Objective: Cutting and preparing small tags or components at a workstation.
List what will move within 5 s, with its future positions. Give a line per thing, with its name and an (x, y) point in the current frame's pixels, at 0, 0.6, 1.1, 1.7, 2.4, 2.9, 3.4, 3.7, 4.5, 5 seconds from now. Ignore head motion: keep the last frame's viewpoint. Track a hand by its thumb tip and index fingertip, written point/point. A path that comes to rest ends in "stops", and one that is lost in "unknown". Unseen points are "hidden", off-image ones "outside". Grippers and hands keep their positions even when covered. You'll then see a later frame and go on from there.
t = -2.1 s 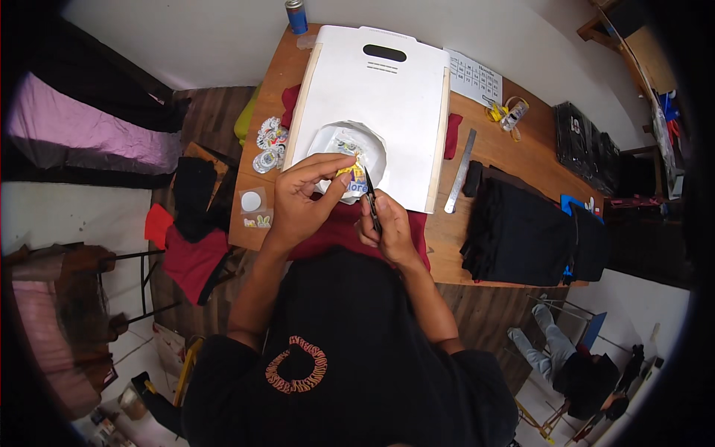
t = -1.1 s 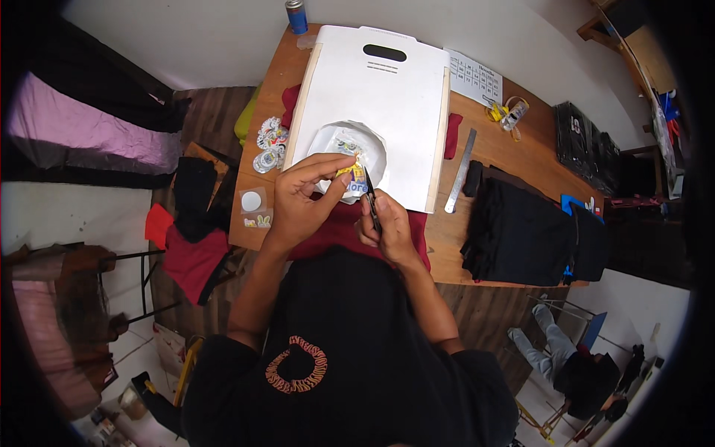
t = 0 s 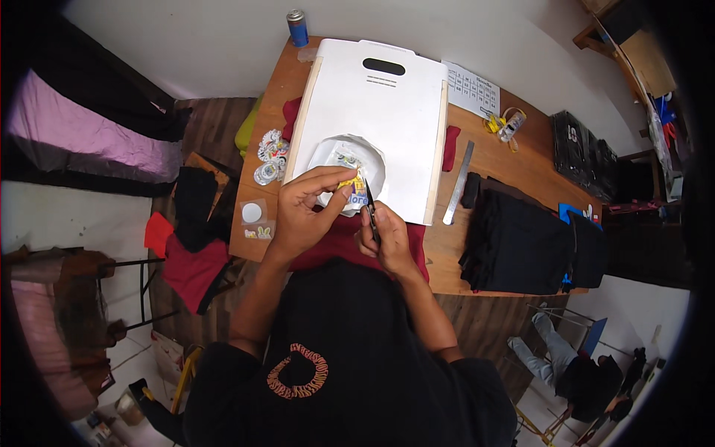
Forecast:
yellow and blue explore patch: (355, 189) (356, 187) (357, 188) (355, 189) (361, 196) (358, 185) (353, 184) (351, 182) (359, 187) (341, 176)
black thread snips: (371, 209) (377, 207) (382, 204) (387, 193) (401, 187) (375, 209) (369, 214) (380, 208) (397, 188) (369, 212)
left hand: (342, 188)/(349, 168) (344, 188)/(346, 163) (345, 192)/(340, 157) (344, 191)/(338, 158) (350, 198)/(357, 185) (344, 186)/(346, 170) (341, 187)/(340, 167) (340, 187)/(338, 169) (346, 192)/(350, 176) (334, 182)/(331, 165)
right hand: (374, 207)/(360, 223) (385, 201)/(365, 215) (390, 198)/(365, 206) (373, 198)/(364, 198) (379, 190)/(372, 191) (383, 205)/(358, 205) (376, 209)/(353, 214) (379, 205)/(359, 205) (377, 190)/(367, 192) (381, 209)/(352, 211)

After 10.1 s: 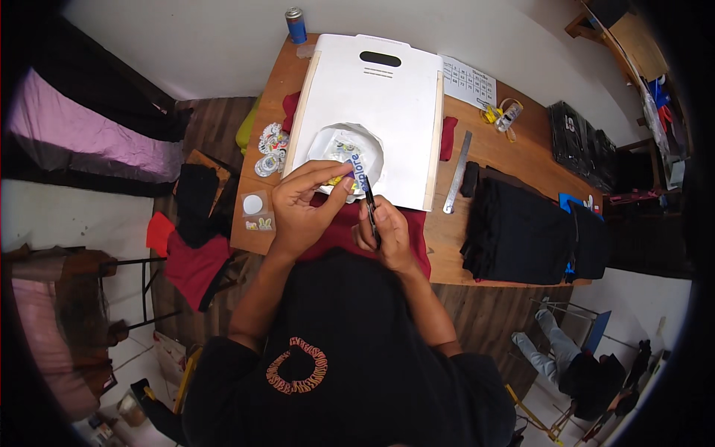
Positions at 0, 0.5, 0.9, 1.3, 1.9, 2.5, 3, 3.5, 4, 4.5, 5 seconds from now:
yellow and blue explore patch: (354, 174) (354, 174) (355, 176) (363, 184) (365, 188) (363, 193) (363, 197) (360, 194) (352, 196) (360, 180) (360, 181)
black thread snips: (373, 207) (371, 207) (372, 207) (376, 207) (373, 206) (371, 209) (371, 211) (371, 209) (383, 190) (384, 191) (378, 223)
left hand: (342, 179)/(345, 160) (344, 181)/(345, 161) (344, 183)/(347, 162) (349, 187)/(352, 168) (350, 192)/(351, 169) (346, 191)/(348, 174) (347, 197)/(348, 180) (343, 192)/(345, 176) (339, 187)/(348, 174) (344, 185)/(349, 170) (344, 181)/(353, 163)

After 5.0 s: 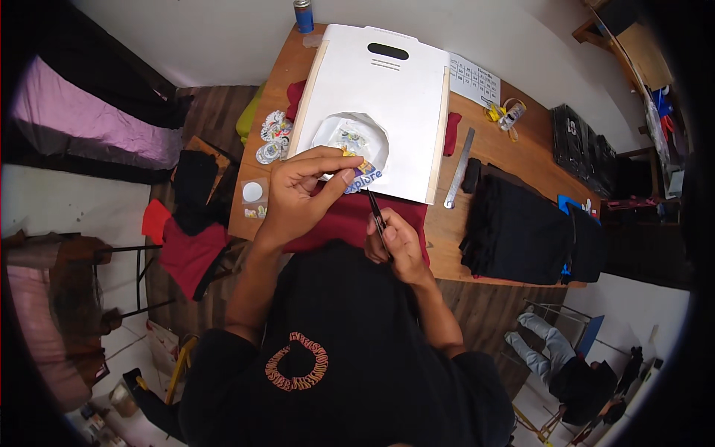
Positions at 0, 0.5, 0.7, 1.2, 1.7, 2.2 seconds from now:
left hand: (345, 172)/(355, 154) (354, 181)/(366, 165) stops

